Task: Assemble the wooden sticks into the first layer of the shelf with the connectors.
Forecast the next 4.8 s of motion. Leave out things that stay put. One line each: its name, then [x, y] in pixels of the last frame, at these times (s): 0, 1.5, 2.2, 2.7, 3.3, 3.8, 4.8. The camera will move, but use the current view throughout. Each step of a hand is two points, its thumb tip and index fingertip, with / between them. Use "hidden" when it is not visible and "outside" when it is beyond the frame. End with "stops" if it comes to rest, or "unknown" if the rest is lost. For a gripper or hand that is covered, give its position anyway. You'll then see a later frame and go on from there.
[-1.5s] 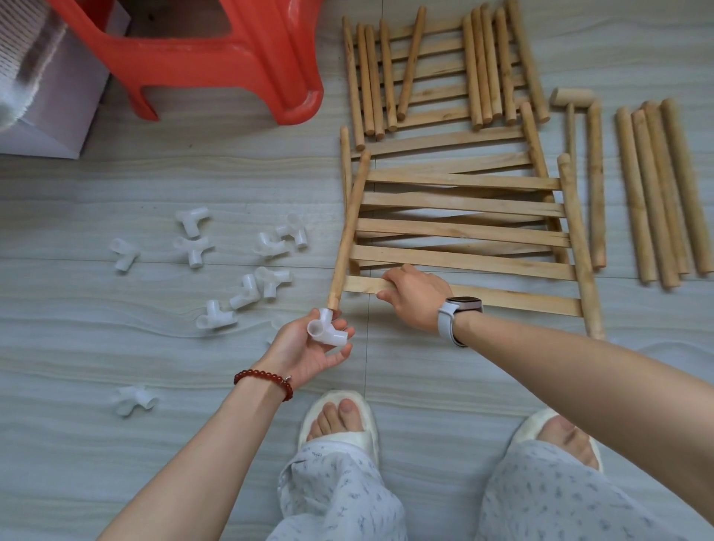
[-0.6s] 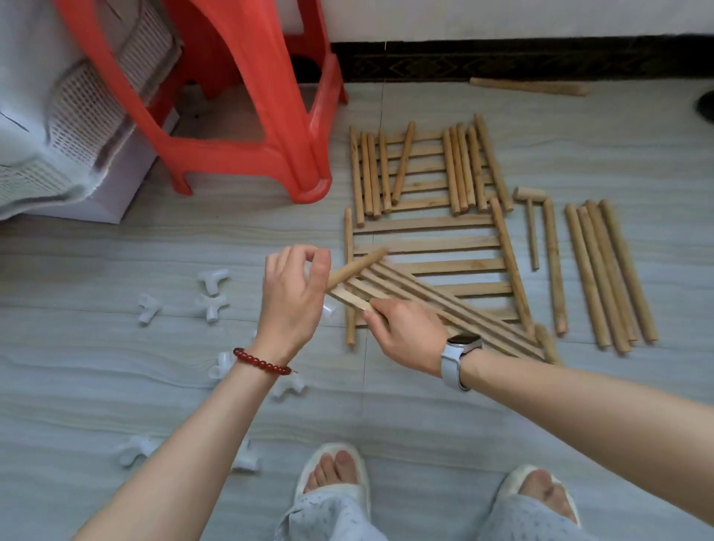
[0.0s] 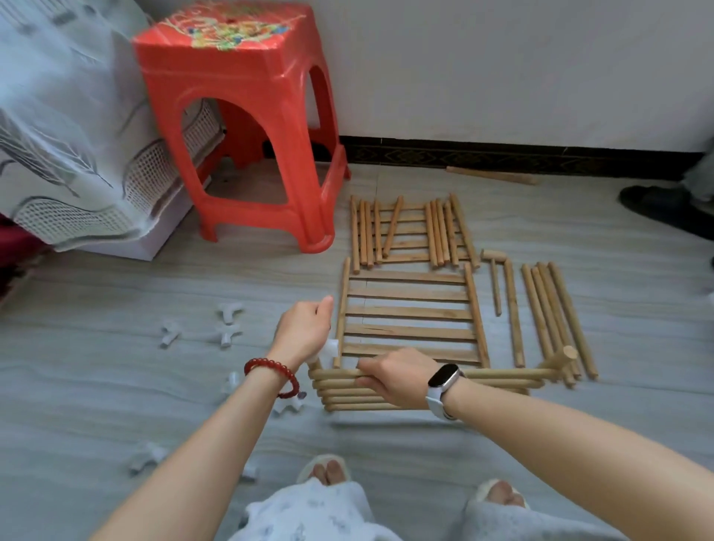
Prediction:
slatted wooden shelf panel: [435, 386] [398, 387] [393, 371] [391, 412] [441, 425] [472, 430] [458, 412]
white plastic connector: [328, 348] [337, 298] [323, 283] [308, 344] [359, 356] [349, 345] [331, 324]
white plastic connector: [290, 404] [290, 404] [267, 318] [314, 316] [376, 333] [519, 275] [629, 403]
left hand: [326, 290]/[325, 327] [268, 372]/[268, 361] [274, 316]/[273, 302] [308, 298]/[312, 294] [369, 305]/[370, 306] [387, 359]/[370, 337] [380, 329]/[380, 312]
right hand: [355, 377]/[369, 375] [324, 272]/[329, 283] [312, 284]/[310, 259] [323, 324]/[326, 290] [380, 330]/[378, 322] [525, 273]/[516, 251] [596, 396]/[588, 401]

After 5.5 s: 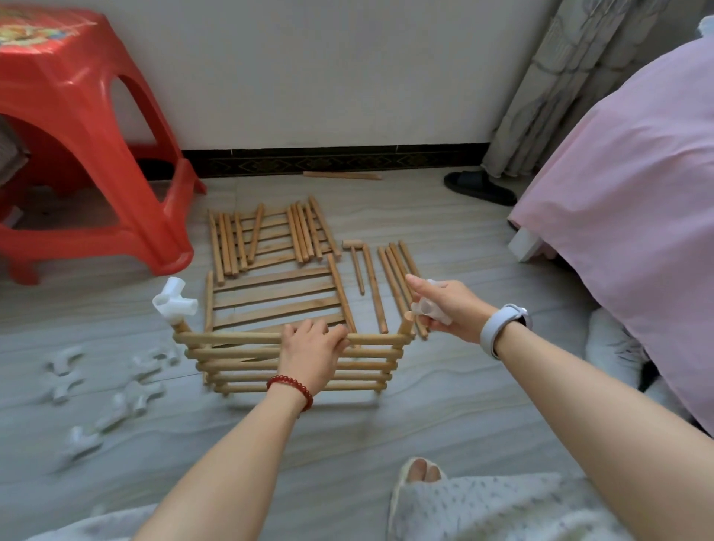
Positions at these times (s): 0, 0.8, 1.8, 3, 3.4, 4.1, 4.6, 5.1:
slatted wooden shelf panel: [292, 359] [294, 360] [294, 358] [319, 240] [297, 231] [249, 275] [255, 290] [302, 300]
white plastic connector: [174, 301] [175, 304] [176, 302] [135, 305] [216, 339] [271, 264] [262, 279] [310, 332]
white plastic connector: [430, 307] [404, 309] [404, 312] [242, 88] [84, 118] [111, 272] [149, 295] [179, 350]
white plastic connector: [146, 396] [146, 396] [146, 396] [146, 396] [146, 396] [146, 396] [110, 360] [36, 286]
left hand: [341, 347]/[338, 348] [344, 345]/[342, 346] [343, 344]/[342, 343] [260, 231]/[264, 239] [217, 226]/[227, 229] [115, 391]/[119, 372] [140, 432]/[148, 405] [44, 252]/[51, 268]
right hand: [403, 278]/[409, 302] [403, 271]/[410, 311] [399, 283]/[395, 298] [432, 225]/[476, 212] [375, 171]/[373, 180] [209, 295]/[188, 284] [234, 315]/[211, 307] [278, 326]/[255, 317]

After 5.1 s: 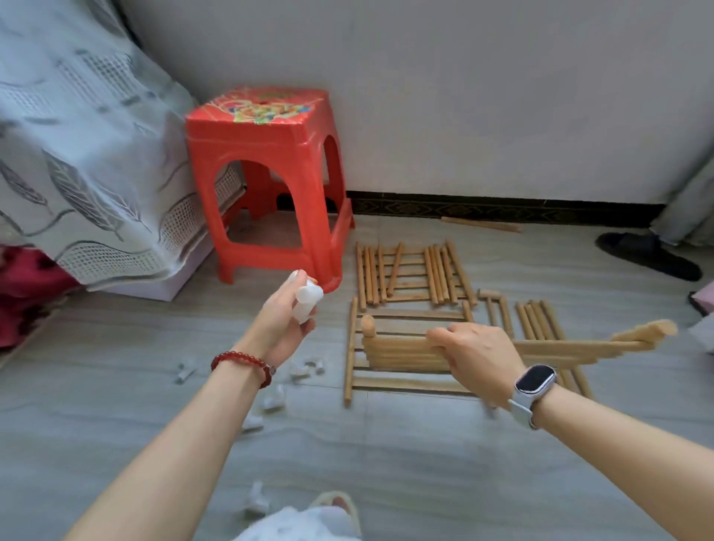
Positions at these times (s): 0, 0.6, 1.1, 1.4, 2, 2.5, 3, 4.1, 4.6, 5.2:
slatted wooden shelf panel: [491, 351] [532, 451] [522, 449] [519, 448] [520, 445] [520, 445] [516, 447] [525, 468] [427, 331] [411, 372]
white plastic connector: [478, 382] [588, 518] hidden hidden hidden hidden hidden hidden [470, 296] [448, 315]
white plastic connector: [362, 369] [417, 479] [422, 479] [422, 479] [425, 476] [425, 477] [423, 476] [419, 494] [352, 274] [348, 311]
white plastic connector: [306, 298] [363, 361] [386, 374] [400, 372] [413, 391] [411, 382] [412, 387] [407, 410] [335, 350] [340, 459]
white plastic connector: [252, 422] [252, 422] [252, 422] [252, 422] [252, 422] [252, 422] [252, 422] [252, 422] [252, 422] [254, 406]
left hand: [308, 272]/[314, 285] [380, 347]/[384, 345] [405, 366]/[402, 377] [421, 355]/[412, 377] [423, 347]/[419, 379] [402, 340]/[411, 358] [409, 354]/[420, 364] [409, 362]/[397, 380] [271, 369]/[266, 364] [255, 420]/[259, 410]
right hand: [458, 370]/[444, 357] [467, 415]/[477, 422] [461, 421]/[467, 426] [461, 421]/[464, 427] [460, 422]/[456, 422] [463, 422]/[458, 423] [464, 424]/[453, 418] [467, 445]/[467, 449] [406, 352]/[381, 329] [399, 430]/[373, 402]

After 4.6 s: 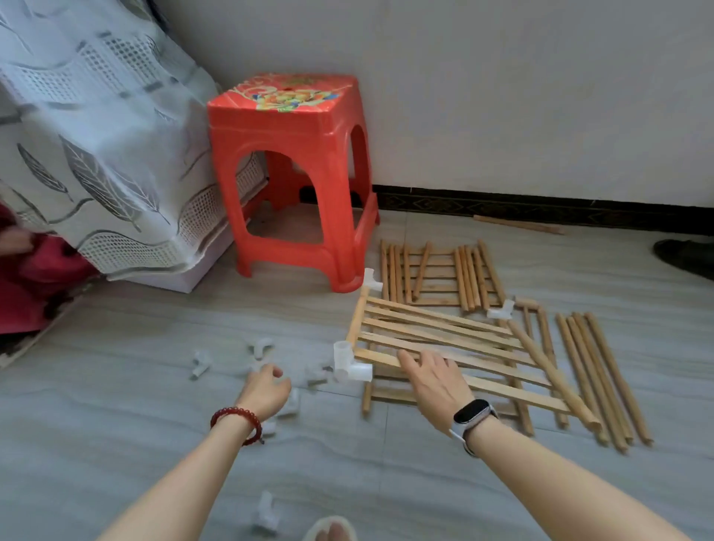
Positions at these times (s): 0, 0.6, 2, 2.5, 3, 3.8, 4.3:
slatted wooden shelf panel: [452, 348] [431, 386] [429, 401] [443, 390] [469, 354] [474, 462] [458, 458]
white plastic connector: [502, 311] [474, 326] [491, 329] [495, 321] [529, 329] [592, 512] [571, 503]
white plastic connector: [371, 281] [365, 317] [378, 322] [387, 330] [421, 334] hidden hidden
white plastic connector: [350, 363] [352, 474] [357, 459] [363, 415] [371, 360] [348, 394] [351, 385]
white plastic connector: [268, 427] [264, 414] [553, 507] [571, 468] [619, 353] [643, 436] hidden
left hand: [283, 379]/[278, 372] [266, 427]/[271, 415] [470, 451]/[472, 437] [499, 437]/[500, 426] [543, 362]/[528, 355] [577, 458]/[552, 452] [574, 450]/[548, 450]
right hand: [428, 369]/[401, 342] [416, 448]/[389, 416] [561, 502]/[558, 498] [574, 463]/[576, 459] [620, 339]/[622, 344] [650, 372]/[625, 387] [582, 392]/[566, 397]

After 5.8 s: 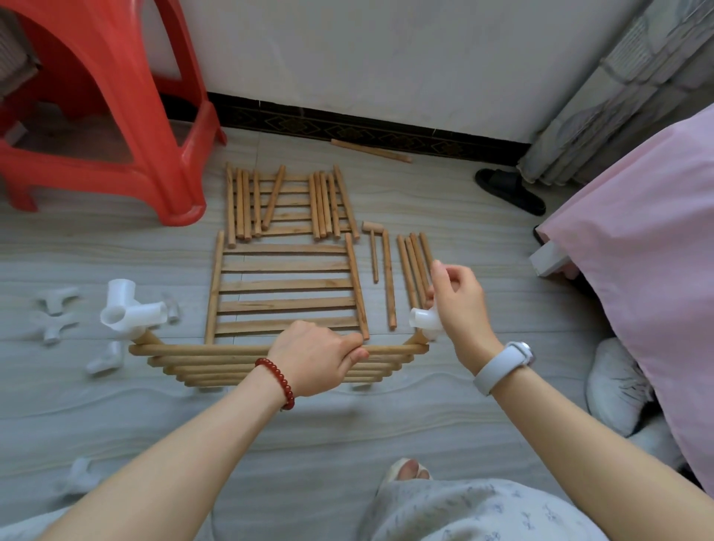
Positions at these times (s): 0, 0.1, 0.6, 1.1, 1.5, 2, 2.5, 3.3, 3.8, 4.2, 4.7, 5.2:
slatted wooden shelf panel: [279, 363] [279, 361] [277, 360] [280, 364] [277, 331] [309, 337] [299, 338] [308, 337] [308, 337] [308, 337] [311, 312] [340, 314]
white plastic connector: [361, 385] [360, 387] [362, 387] [364, 388] [370, 331] [375, 278] [368, 266] [370, 267] [370, 267] [370, 267] [368, 274] [383, 290]
white plastic connector: hidden hidden hidden hidden hidden [248, 274] [240, 265] [240, 268] [240, 268] [240, 268] [253, 230] [231, 253]
white plastic connector: [131, 309] [134, 306] [132, 304] [138, 307] [108, 293] [197, 408] [205, 436] [219, 426] [219, 426] [216, 424] [232, 356] [190, 314]
white plastic connector: [426, 321] [424, 318] [421, 323] [422, 340] [452, 320] [416, 403] [387, 415] [387, 414] [387, 414] [387, 414] [405, 384] [496, 360]
round wooden stick: [389, 280] [389, 280] [389, 280] [389, 280] [389, 280] [389, 280] [389, 280] [417, 234] [327, 380] [340, 418] [373, 366] [403, 321]
left hand: [371, 342]/[356, 343] [372, 338]/[359, 339] [370, 338]/[353, 345] [368, 348]/[351, 352] [380, 325]/[370, 319] [365, 371]/[368, 358] [332, 407]/[334, 396] [296, 328]/[302, 320] [213, 415]/[203, 395] [220, 431]/[226, 404] [244, 343]/[234, 362] [201, 282]/[207, 318]
right hand: [431, 260]/[424, 270] [435, 273]/[429, 295] [419, 273]/[409, 280] [423, 292]/[412, 298] [454, 275]/[435, 288] [410, 363]/[405, 354] [404, 312]/[404, 315] [403, 296]/[410, 307] [317, 385]/[321, 380] [277, 420]/[280, 417] [313, 356]/[311, 344] [329, 330]/[316, 322]

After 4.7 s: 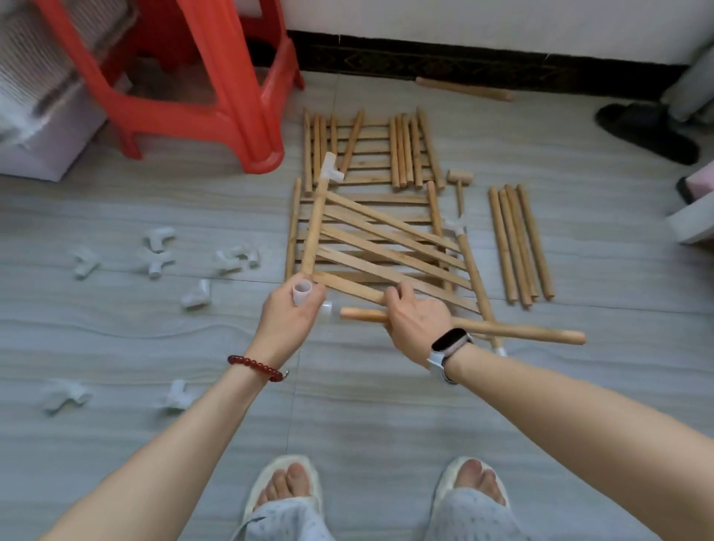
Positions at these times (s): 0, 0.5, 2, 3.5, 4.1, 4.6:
slatted wooden shelf panel: [390, 262] [429, 261] [362, 392] [403, 392] [409, 393] [397, 380]
white plastic connector: [455, 225] [477, 241] [447, 403] hidden [481, 407] [478, 399]
white plastic connector: [331, 171] [310, 190] [273, 408] [302, 416] hidden hidden
white plastic connector: [310, 296] [270, 232] [201, 375] [241, 321] [257, 389] [246, 371]
white plastic connector: [499, 351] [659, 331] [609, 358] [584, 339] [590, 360] [600, 310]
round wooden stick: [462, 326] [519, 269] [407, 337] [436, 317] [444, 347] [428, 322]
left hand: [322, 284]/[312, 302] [283, 194]/[288, 240] [200, 291]/[193, 341] [535, 330]/[512, 322] [550, 360]/[519, 355] [545, 316]/[529, 284]
right hand: [393, 308]/[391, 295] [424, 272]/[407, 261] [268, 382]/[285, 339] [624, 341]/[637, 386] [704, 303]/[674, 376] [645, 298]/[642, 347]

